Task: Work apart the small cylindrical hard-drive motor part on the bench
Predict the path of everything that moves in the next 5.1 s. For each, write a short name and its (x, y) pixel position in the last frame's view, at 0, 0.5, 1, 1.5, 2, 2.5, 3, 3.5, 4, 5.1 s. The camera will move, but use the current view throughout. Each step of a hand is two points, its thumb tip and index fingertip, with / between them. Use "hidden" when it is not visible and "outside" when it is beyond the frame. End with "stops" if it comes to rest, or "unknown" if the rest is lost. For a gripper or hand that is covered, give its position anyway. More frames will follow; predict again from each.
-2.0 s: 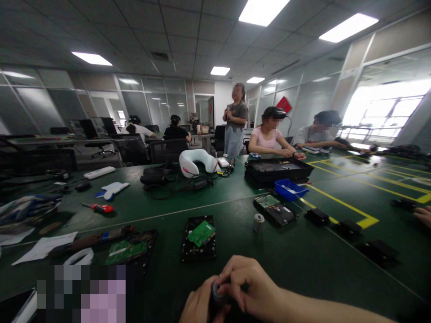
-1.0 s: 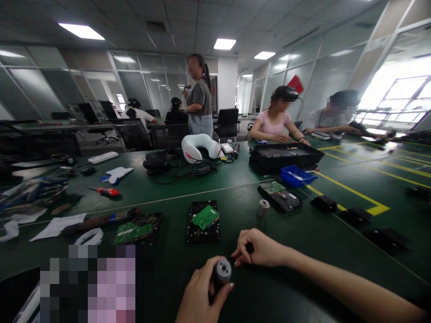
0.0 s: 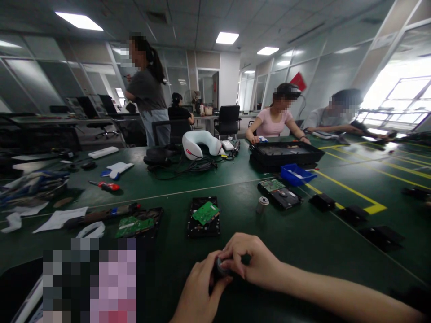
right hand: (225, 265)/(244, 276) (223, 266)/(240, 273) (234, 241)/(250, 248) (236, 263)/(250, 258) (231, 249)/(250, 260) (227, 268)/(224, 253) (225, 263)/(222, 263) (234, 252)/(230, 251) (239, 261)/(232, 251) (225, 261)/(220, 260)

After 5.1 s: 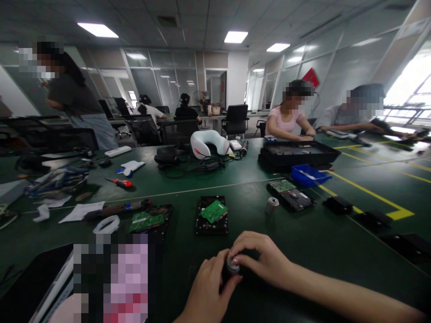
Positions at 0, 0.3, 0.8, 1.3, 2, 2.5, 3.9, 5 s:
small gray cylindrical motor part: (232, 266) (231, 266) (232, 265) (232, 265) (232, 265) (232, 265) (229, 263) (238, 275)
left hand: (235, 276)/(233, 256) (234, 275)/(232, 255) (234, 276)/(234, 255) (234, 277)/(234, 256) (235, 282)/(233, 256) (234, 281)/(234, 258) (225, 282)/(231, 253) (225, 258)/(227, 252)
right hand: (234, 260)/(229, 258) (233, 264)/(229, 260) (233, 263)/(233, 260) (239, 250)/(237, 249) (237, 255)/(233, 259) (236, 261)/(233, 264) (232, 273)/(224, 246) (231, 295)/(234, 271)

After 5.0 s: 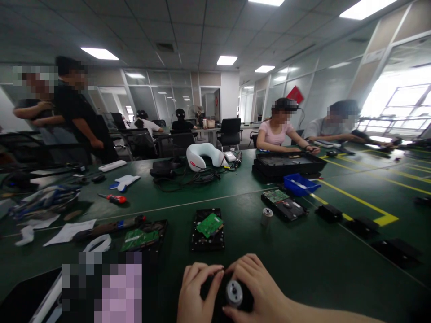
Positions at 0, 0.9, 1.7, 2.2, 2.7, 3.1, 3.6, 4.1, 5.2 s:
small gray cylindrical motor part: (234, 293) (235, 295) (237, 294) (236, 294) (233, 293) (234, 294) (234, 294) (234, 292) (221, 280)
left hand: (221, 274)/(223, 268) (229, 292)/(235, 286) (234, 291)/(242, 288) (230, 292)/(235, 286) (216, 275)/(220, 272) (214, 274)/(216, 265) (227, 291)/(227, 294) (239, 305)/(230, 276) (228, 288)/(227, 274)
right hand: (227, 316)/(230, 289) (228, 321)/(223, 288) (232, 315)/(223, 291) (231, 316)/(225, 291) outside/(225, 289) (227, 321)/(224, 288) (228, 322)/(224, 290) (238, 317)/(223, 279) (237, 262)/(233, 260)

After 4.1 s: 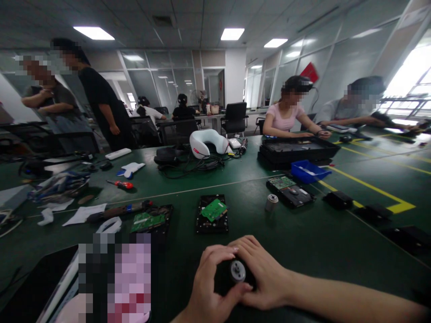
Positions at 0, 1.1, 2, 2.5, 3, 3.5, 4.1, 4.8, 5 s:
small gray cylindrical motor part: (237, 271) (225, 260) (231, 263) stops
left hand: (242, 283)/(234, 258) (232, 267)/(231, 255) (241, 278)/(235, 260) stops
right hand: (241, 293)/(227, 259) (241, 244)/(237, 242) (233, 259)/(227, 255) (232, 266)/(224, 262) (235, 260)/(224, 254) (236, 263)/(221, 252) (241, 251)/(237, 246) (233, 257)/(226, 256) (234, 259)/(227, 254)

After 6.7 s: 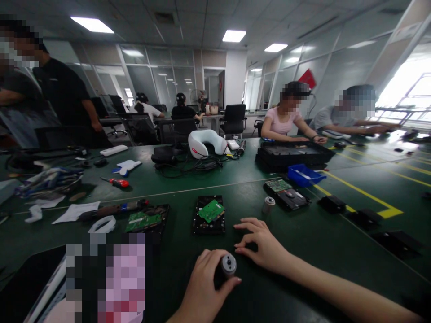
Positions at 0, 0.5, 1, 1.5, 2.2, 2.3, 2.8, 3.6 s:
right hand: (238, 251)/(240, 251) (231, 263)/(227, 262) (231, 265)/(231, 266) (239, 252)/(238, 251) (231, 264)/(227, 264) (230, 267)/(226, 265) (231, 264)/(230, 263) (238, 244)/(238, 244)

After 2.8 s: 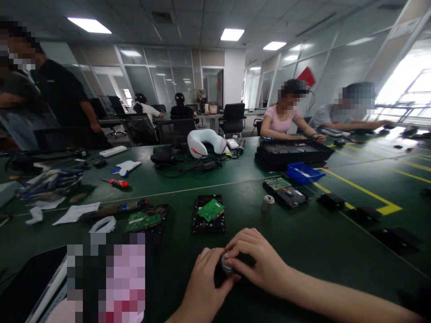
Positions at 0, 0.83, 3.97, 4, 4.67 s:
left hand: (233, 274)/(232, 259) (234, 275)/(232, 258) (234, 278)/(233, 290) (234, 278)/(233, 290) (231, 272)/(225, 257)
right hand: (230, 262)/(229, 262) (237, 242)/(237, 243) (236, 245)/(236, 245) (236, 243)/(235, 243) (230, 257)/(227, 256)

